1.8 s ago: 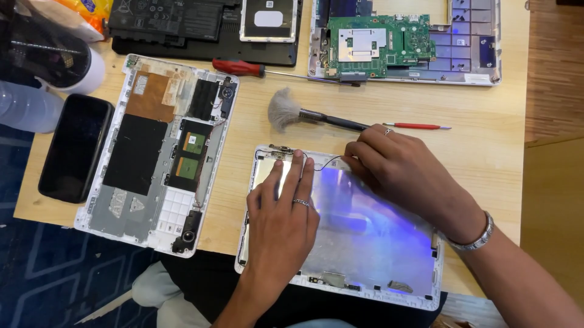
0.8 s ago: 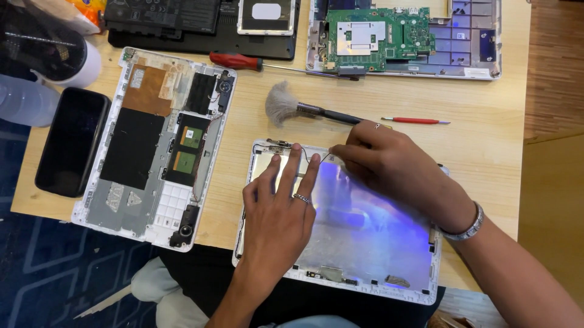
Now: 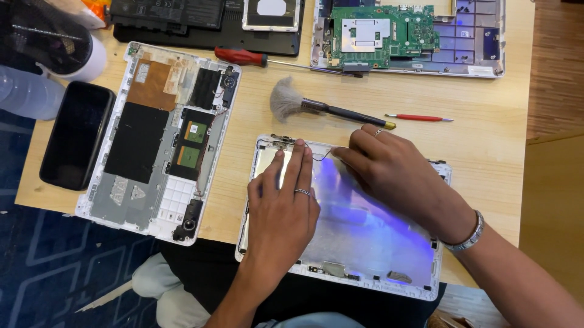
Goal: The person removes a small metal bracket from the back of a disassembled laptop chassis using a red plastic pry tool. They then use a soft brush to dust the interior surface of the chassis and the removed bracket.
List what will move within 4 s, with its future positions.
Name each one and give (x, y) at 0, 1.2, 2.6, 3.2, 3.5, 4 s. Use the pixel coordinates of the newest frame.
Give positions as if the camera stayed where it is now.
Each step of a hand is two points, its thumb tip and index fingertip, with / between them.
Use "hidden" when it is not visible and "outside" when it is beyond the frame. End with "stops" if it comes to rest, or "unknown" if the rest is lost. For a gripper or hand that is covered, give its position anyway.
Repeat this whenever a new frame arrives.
thin black cable: (323, 158) (329, 155) (337, 153) (336, 152) (336, 149) (329, 147)
left hand: (311, 190)/(308, 151) (313, 188)/(314, 153) (313, 192)/(331, 155) (313, 191)/(332, 155) (317, 190)/(331, 152) (320, 189)/(333, 149)
right hand: (339, 163)/(338, 154) (366, 153)/(351, 152) (361, 148)/(356, 149) (349, 152)/(344, 150) (350, 161)/(346, 153) (352, 148)/(357, 157)

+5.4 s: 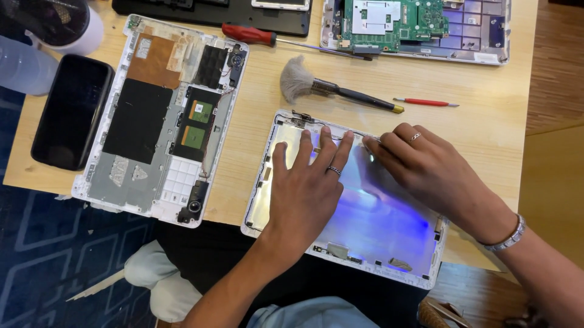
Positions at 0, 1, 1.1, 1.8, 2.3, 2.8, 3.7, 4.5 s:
thin black cable: (340, 138) (341, 138) (340, 137) (355, 141) (351, 143) (347, 146) (351, 141) (350, 139)
right hand: (384, 154)/(372, 141) (387, 157)/(379, 141) (391, 154)/(381, 138) (379, 152)/(382, 141) (372, 144)/(373, 148) (356, 146)/(367, 152) (370, 141)/(373, 144) (370, 140)/(364, 139)

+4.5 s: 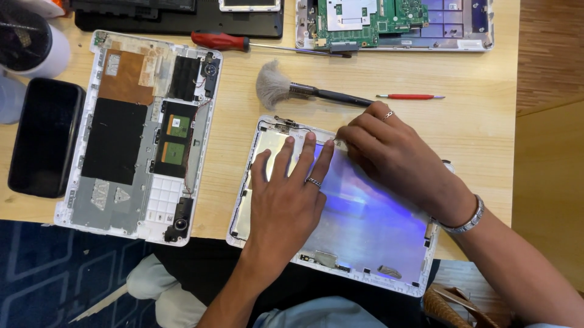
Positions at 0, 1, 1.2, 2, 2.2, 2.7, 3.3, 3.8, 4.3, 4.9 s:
thin black cable: (328, 141) (325, 141) (325, 140) (324, 139) (324, 138) (327, 138) (333, 139) (338, 130) stops
left hand: (315, 182)/(330, 143) (319, 166)/(329, 136) (319, 171)/(332, 133) stops
right hand: (348, 141)/(342, 140) (355, 143)/(345, 138) (367, 142)/(348, 135) (364, 148)/(349, 140) (365, 149)/(348, 139) (373, 145)/(360, 138) (368, 132)/(365, 125) (361, 127)/(359, 122) (369, 145)/(357, 135) (381, 149)/(374, 146)

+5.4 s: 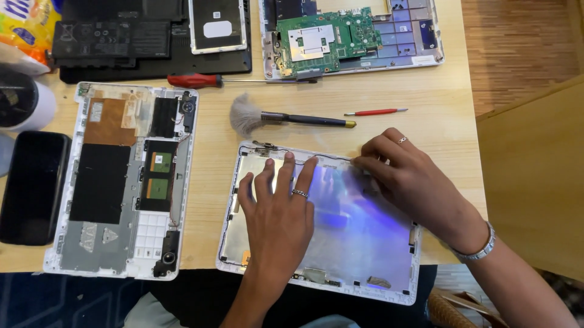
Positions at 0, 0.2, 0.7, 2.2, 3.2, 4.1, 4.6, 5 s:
thin black cable: (324, 157) (325, 156) (328, 161) (327, 161) (332, 162) stops
left hand: (302, 196)/(312, 160) (304, 195)/(313, 160) (300, 201)/(309, 159) (296, 201)/(309, 162) (346, 204)/(363, 168) (345, 207)/(364, 170) (320, 199)/(326, 180) (299, 199)/(308, 170)
right hand: (368, 168)/(355, 165) (362, 176)/(355, 166) (363, 178)/(353, 167) (374, 182)/(375, 176) (385, 171)/(379, 168) (384, 181)/(373, 170) (384, 177)/(375, 169) (378, 178)/(377, 172)

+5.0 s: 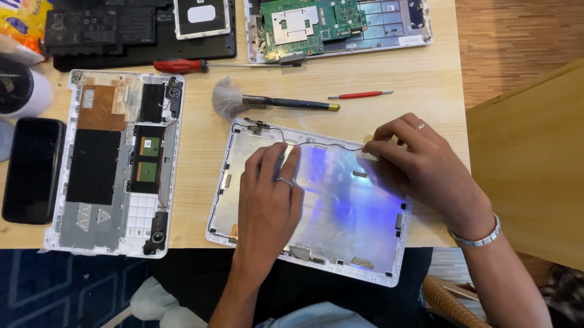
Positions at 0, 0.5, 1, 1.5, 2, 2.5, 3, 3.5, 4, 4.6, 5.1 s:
thin black cable: (321, 144) (309, 143) (303, 144) (299, 143) (306, 140) (312, 139) (313, 138) (315, 139) (314, 138) (312, 138) (309, 137)
left hand: (289, 178)/(297, 148) (292, 181)/(300, 147) (287, 183)/(299, 150) (286, 183)/(299, 153) (294, 184)/(300, 141) (295, 183)/(304, 142) stops
right hand: (368, 156)/(367, 149) (313, 158)/(319, 142) (314, 143)/(324, 145) (307, 137)/(315, 136) (315, 135)/(322, 138) (328, 140)/(328, 143) (334, 139)/(331, 143) (328, 136)/(327, 139) (325, 133)/(322, 136) (321, 133)/(324, 130) (323, 140)/(320, 142)

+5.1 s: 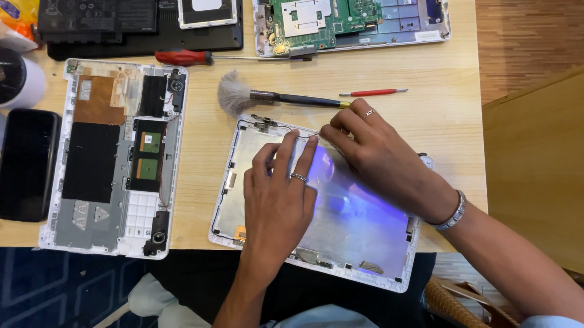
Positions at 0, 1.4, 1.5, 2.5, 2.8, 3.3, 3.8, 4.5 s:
thin black cable: (317, 135) (324, 133) (326, 133) (328, 133) (334, 134) (341, 133) (347, 134) (346, 134)
left hand: (300, 184)/(314, 140) (304, 173)/(319, 135) (303, 172)/(320, 136) (306, 174)/(322, 137) (306, 176)/(327, 139) (309, 175)/(331, 136) (312, 177)/(339, 134) (315, 177)/(339, 136)
right hand: (332, 138)/(329, 140) (343, 139)/(337, 139) (346, 138)/(345, 137) (359, 143)/(360, 137) (372, 140)/(372, 132) (387, 151)/(385, 148) (386, 147)/(386, 139) (392, 146)/(384, 134)

